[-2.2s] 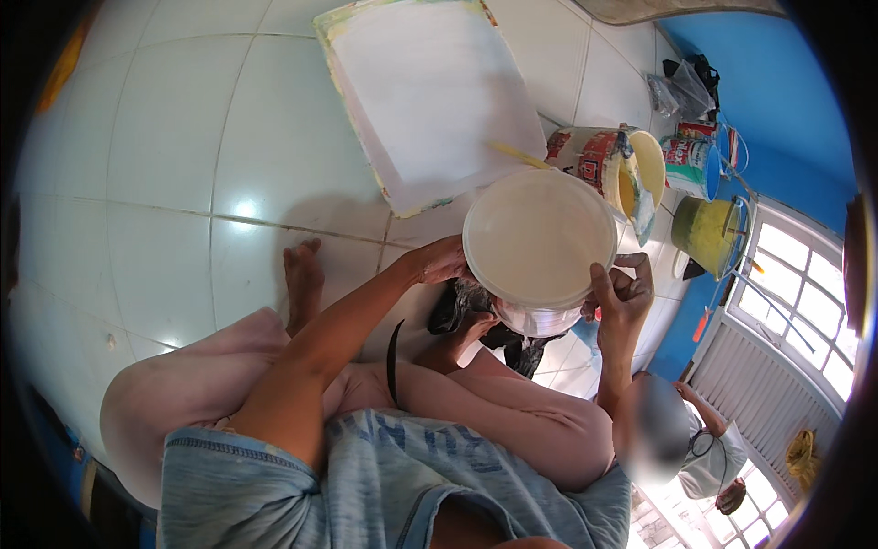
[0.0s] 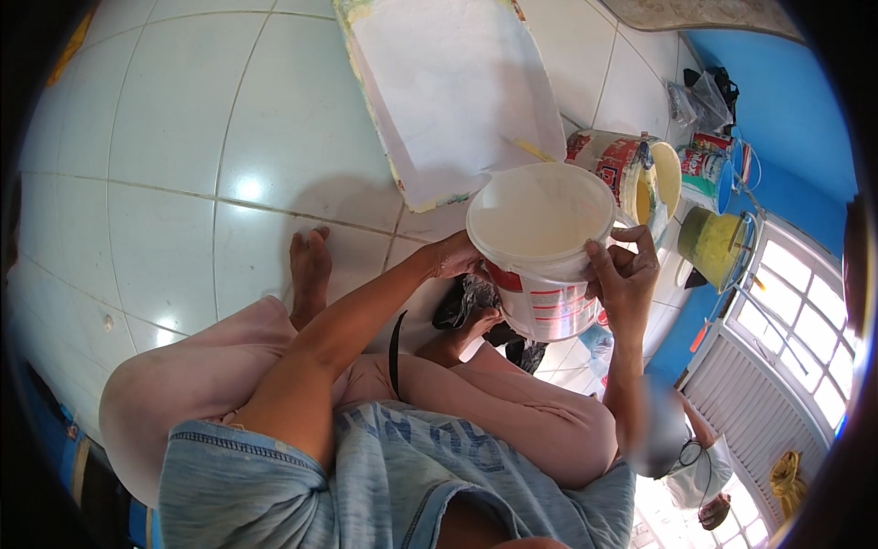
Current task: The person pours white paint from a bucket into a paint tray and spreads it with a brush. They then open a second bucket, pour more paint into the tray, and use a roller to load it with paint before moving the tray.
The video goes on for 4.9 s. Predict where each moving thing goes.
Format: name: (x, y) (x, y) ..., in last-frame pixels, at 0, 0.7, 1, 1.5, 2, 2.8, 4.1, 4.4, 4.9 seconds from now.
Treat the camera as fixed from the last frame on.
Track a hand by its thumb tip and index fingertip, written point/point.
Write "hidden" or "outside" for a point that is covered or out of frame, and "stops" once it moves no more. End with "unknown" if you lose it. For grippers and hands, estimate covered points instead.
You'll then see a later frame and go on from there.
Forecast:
white paint bucket with red label: (542, 250) (541, 244) (541, 243) (554, 229) (558, 230) (558, 232) (655, 314) (651, 267) (658, 230)
left hand: (504, 235)/(518, 237) (504, 229)/(518, 233) (506, 227)/(518, 235) (502, 214)/(514, 211) (503, 213)/(513, 207) (508, 214)/(510, 207) (493, 242)/(477, 247) (489, 239)/(476, 239) (499, 254)/(487, 256)
right hand: (590, 242)/(612, 237) (590, 235)/(611, 229) (590, 234)/(610, 228) (611, 245)/(628, 245) (613, 252)/(631, 250) (610, 274)/(626, 270) (676, 360)/(675, 358) (672, 305)/(667, 304) (676, 271)/(670, 270)

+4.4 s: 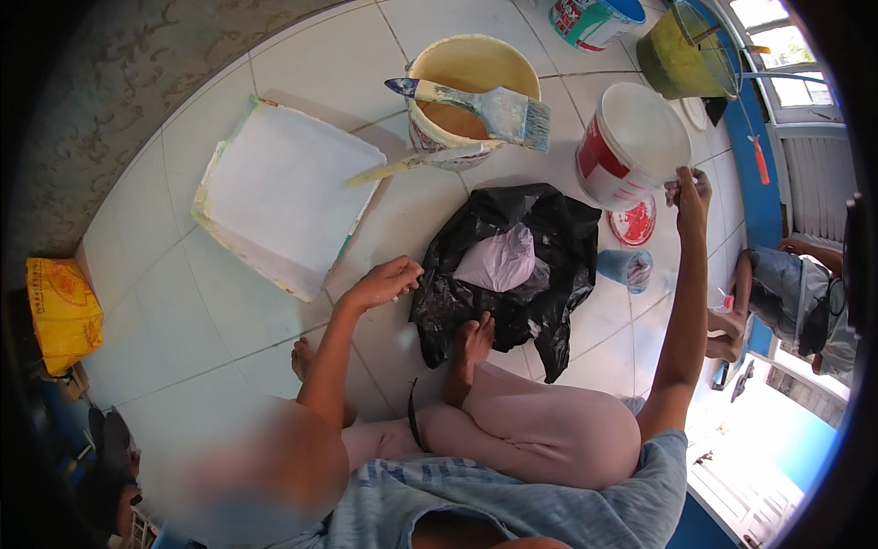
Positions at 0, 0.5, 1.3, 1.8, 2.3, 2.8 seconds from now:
white paint bucket with red label: (631, 147) (610, 103) (601, 97) stops
red bucket lid: (632, 221) (632, 221) (628, 212) (696, 141) (629, 72) (621, 79)
left hand: (418, 271)/(418, 276) (429, 279)/(429, 286) (428, 273)/(430, 277) (440, 255)/(437, 252) (348, 334)/(342, 325) (289, 349)/(287, 337)
right hand: (680, 165)/(681, 168) (659, 124)/(656, 128) (648, 235)/(647, 242) (718, 160)/(720, 152) (627, 109)/(628, 98) (634, 100)/(635, 88)

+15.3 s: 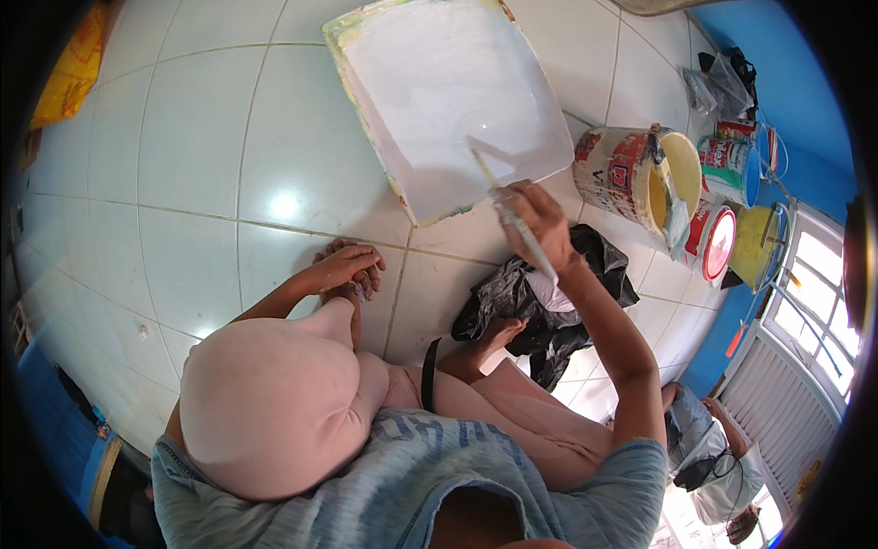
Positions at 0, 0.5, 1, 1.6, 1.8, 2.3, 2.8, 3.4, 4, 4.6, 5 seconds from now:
long flat stirring stick: (509, 209) (575, 195) (541, 187) (598, 227) (609, 227) (597, 233) (603, 232) (626, 227) (641, 232) (724, 300) (749, 326)
right hand: (502, 217)/(499, 195) (561, 188)/(561, 175) (527, 200)/(525, 171) (598, 218)/(590, 212) (612, 221)/(603, 218) (583, 226)/(578, 211) (594, 229)/(591, 219) (611, 213)/(606, 214) (636, 216)/(622, 208) (733, 318)/(719, 294) (740, 349)/(744, 327)

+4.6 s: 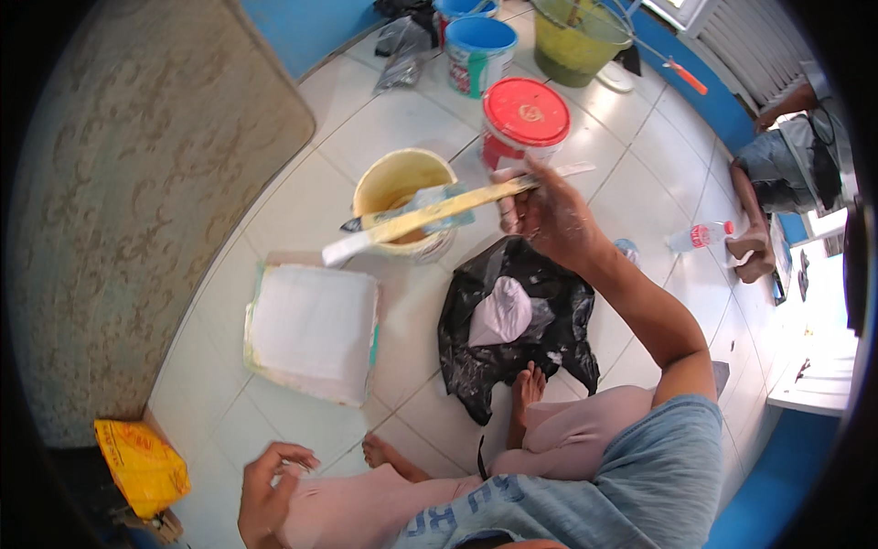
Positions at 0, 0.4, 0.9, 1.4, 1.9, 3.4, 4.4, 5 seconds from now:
long flat stirring stick: (460, 205) (638, 66) (606, 36) (612, 43) (612, 30) stops
paintbrush with red-tipped wooden handle: hidden hidden hidden (585, 48) (578, 58) (551, 51) (568, 20) (567, 22)
left hand: (301, 465)/(308, 460) (408, 371)/(412, 368) (555, 214)/(562, 195) (559, 224)/(556, 198) stops
right hand: (535, 154)/(491, 180) (672, 81)/(647, 69) (611, 28)/(603, 33) (639, 20)/(645, 29) (580, 56)/(573, 56) (549, 53)/(558, 53) (560, 17)/(560, 35) (559, 21)/(561, 38)

